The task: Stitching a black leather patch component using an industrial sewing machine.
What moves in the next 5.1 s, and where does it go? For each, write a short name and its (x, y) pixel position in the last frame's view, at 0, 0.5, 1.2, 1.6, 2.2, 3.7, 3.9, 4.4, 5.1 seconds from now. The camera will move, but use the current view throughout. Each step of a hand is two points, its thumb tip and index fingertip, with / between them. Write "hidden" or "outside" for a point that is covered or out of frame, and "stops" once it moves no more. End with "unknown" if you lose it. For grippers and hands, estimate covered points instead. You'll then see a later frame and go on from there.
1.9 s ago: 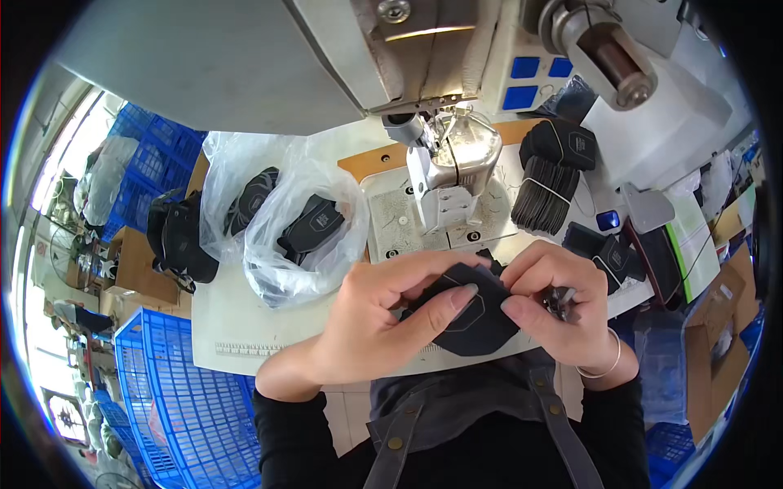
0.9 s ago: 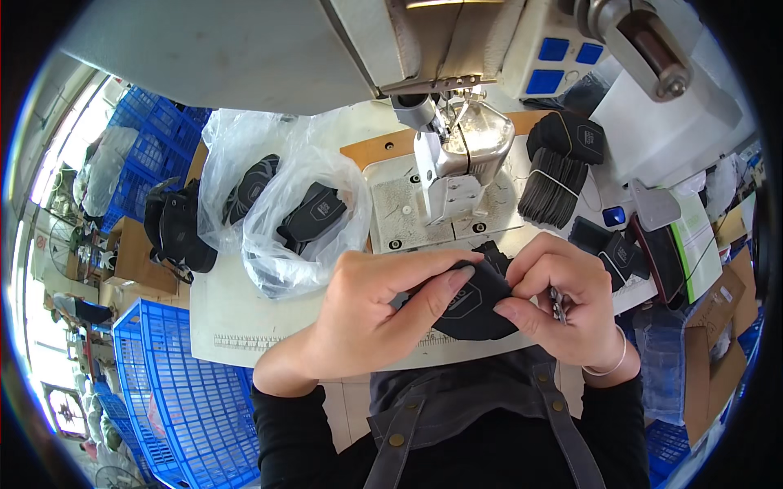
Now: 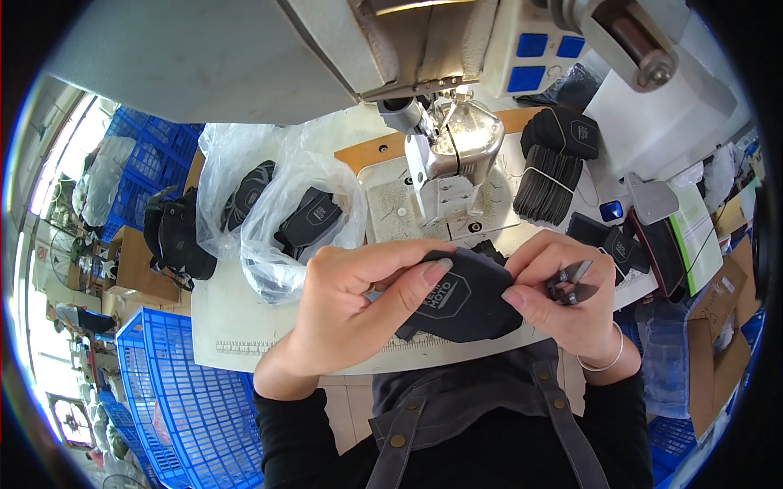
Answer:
black leather logo patch with grey lining: (462, 297) (459, 298) (460, 298) (456, 289) (450, 285) (413, 196) stops
metal thread snips: (570, 282) (569, 285) (571, 285) (558, 284) (554, 254) (501, 188) stops
left hand: (433, 270)/(444, 247) (434, 269)/(448, 252) (456, 286)/(463, 274) (446, 274)/(457, 256) (446, 265)/(448, 256) (418, 153)/(424, 151) (419, 151)/(428, 150) (422, 150)/(430, 145) (416, 150)/(423, 143)
right hand: (509, 298)/(523, 292) (505, 298)/(525, 294) (510, 297)/(529, 282) (509, 307)/(497, 299) (513, 271)/(496, 283) (454, 200)/(471, 225) (457, 199)/(473, 223) (455, 202)/(474, 227) (454, 202)/(467, 228)

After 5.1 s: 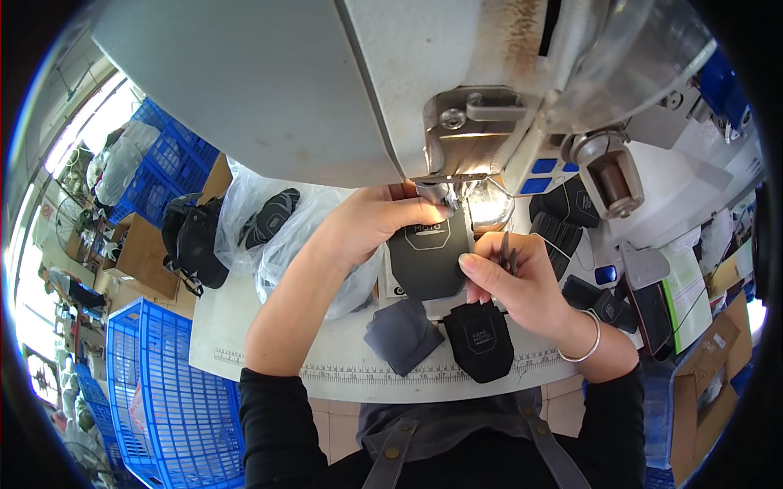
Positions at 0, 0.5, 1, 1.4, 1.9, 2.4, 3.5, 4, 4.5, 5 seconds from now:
black leather logo patch with grey lining: (429, 249) (430, 244) (432, 242) (429, 240) (431, 242) (425, 239) (423, 224) (419, 213) stops
metal thread snips: (508, 254) (510, 250) (510, 250) (513, 246) (514, 248) (480, 298) (483, 288) stops
left hand: (439, 211)/(444, 205) (432, 212)/(438, 207) (432, 229)/(439, 223) (437, 244)/(442, 233) (423, 237)/(441, 248) (443, 245)/(446, 243) (437, 220)/(443, 202) (430, 200)/(442, 195) (433, 214)/(438, 199) (432, 214)/(440, 204)
right hand: (465, 261)/(473, 284) (469, 256)/(472, 277) (468, 254)/(468, 272) (473, 251)/(467, 270) (473, 252)/(466, 271) (488, 261)/(480, 245) (488, 249)/(483, 237) (494, 249)/(477, 221) stops

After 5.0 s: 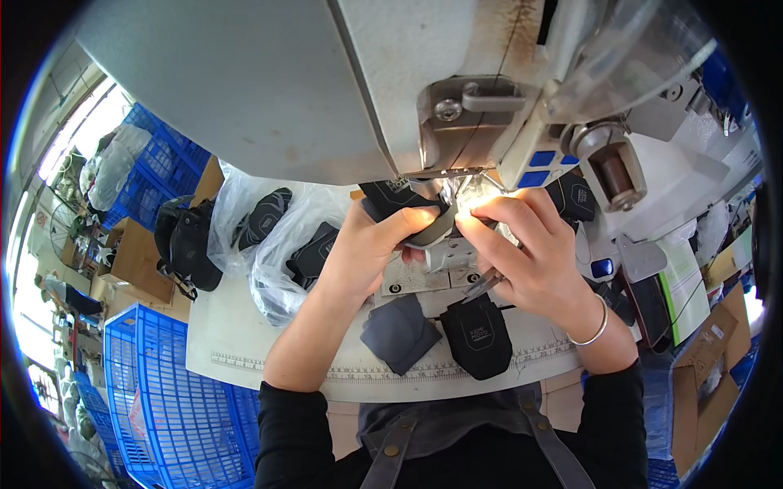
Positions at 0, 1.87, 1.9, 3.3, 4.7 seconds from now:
black leather logo patch with grey lining: (410, 210) (399, 215) (400, 214) (395, 205) (407, 232)

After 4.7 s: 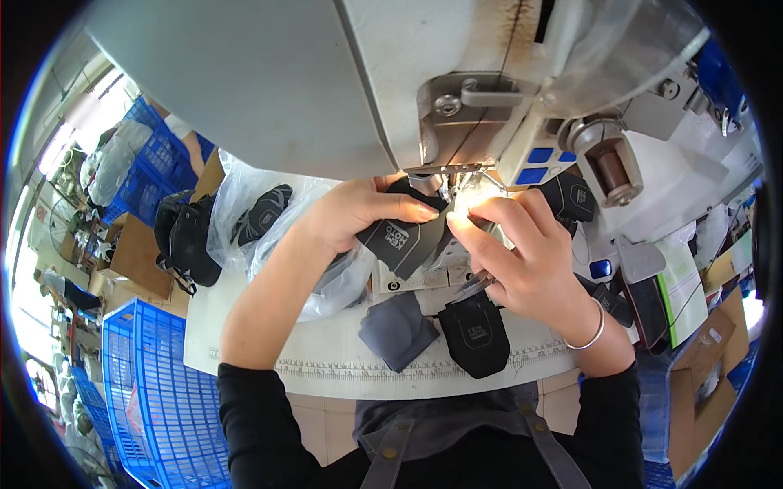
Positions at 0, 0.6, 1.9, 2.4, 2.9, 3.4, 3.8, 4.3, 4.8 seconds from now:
black leather logo patch with grey lining: (406, 230) (413, 232) (410, 220) (421, 224) stops
metal thread snips: (473, 286) (481, 284) (481, 287) (487, 287) (503, 275) (494, 281) (499, 278) (504, 274) (487, 286)
left hand: (427, 212)/(437, 194) (434, 218)/(437, 205) (424, 201)/(432, 193) (437, 212)/(439, 194) (432, 223)/(436, 227) (447, 235)/(442, 224) (446, 233)/(443, 227) (444, 232)/(444, 227) (440, 235)/(440, 227)
right hand: (491, 253)/(464, 223) (494, 250)/(471, 223) (495, 251)/(469, 221) (497, 248)/(477, 224) (497, 241)/(492, 226) (486, 241)/(484, 232) (486, 238)/(482, 230) (487, 238)/(488, 230) (486, 244)/(480, 234)

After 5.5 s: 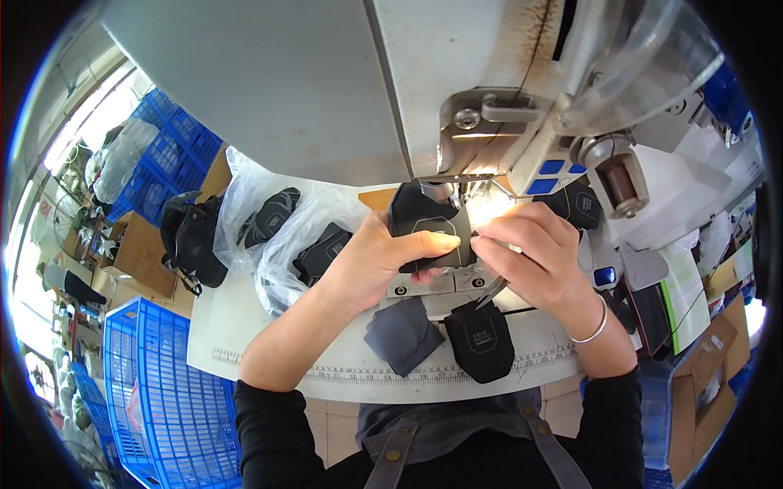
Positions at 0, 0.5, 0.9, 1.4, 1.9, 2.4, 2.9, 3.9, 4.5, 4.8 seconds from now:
black leather logo patch with grey lining: (431, 229) (428, 222) (424, 217) (420, 208) stops
metal thread snips: (492, 291) (490, 286) (490, 280) (491, 279) (503, 288) (630, 264) (626, 261) (637, 264) (631, 284) (625, 287)
left hand: (450, 240)/(448, 234) (447, 228)/(448, 217) (445, 216)/(446, 204) (435, 195)/(442, 204) (434, 190)/(439, 198) (425, 199)/(428, 210) (431, 201)/(434, 207) (433, 208)/(436, 205) (434, 205)/(435, 207) (429, 203)/(429, 210)
right hand: (492, 249)/(487, 242) (492, 249)/(487, 238) (495, 249)/(485, 229) (499, 248)/(482, 224) (512, 244)/(497, 220) (628, 260)/(641, 265) (622, 262)/(637, 265) (632, 261)/(642, 268) (627, 284)/(632, 291) (618, 283)/(625, 291)

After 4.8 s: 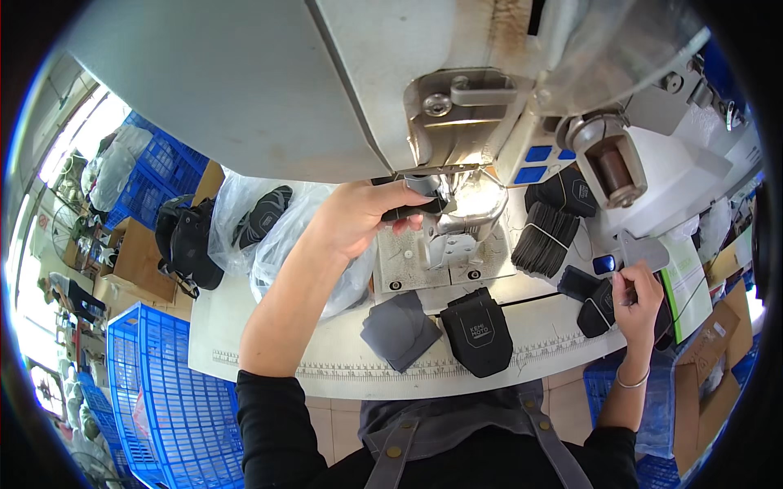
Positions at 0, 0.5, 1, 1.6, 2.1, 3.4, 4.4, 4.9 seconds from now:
black leather logo patch with grey lining: (410, 202) (413, 195) (410, 195) (408, 195) (406, 194) (421, 309) (431, 366) (393, 345)
metal thread snips: (625, 276) (602, 301) (485, 278) (495, 287) (494, 288) (537, 354) (495, 329) (519, 310)
left hand: (419, 195)/(419, 203) (414, 202)/(424, 217) (428, 202)/(437, 208) (423, 189)/(430, 202) (422, 194)/(429, 204) (427, 333)/(427, 303) (442, 385)/(451, 378) (391, 341)/(389, 321)
right hand: (618, 272)/(625, 280) (584, 281)/(593, 281) (488, 243)/(476, 220) (495, 249)/(488, 228) (496, 251)/(492, 234) (477, 351)/(488, 335) (492, 346)/(496, 315) (521, 324)/(520, 296)

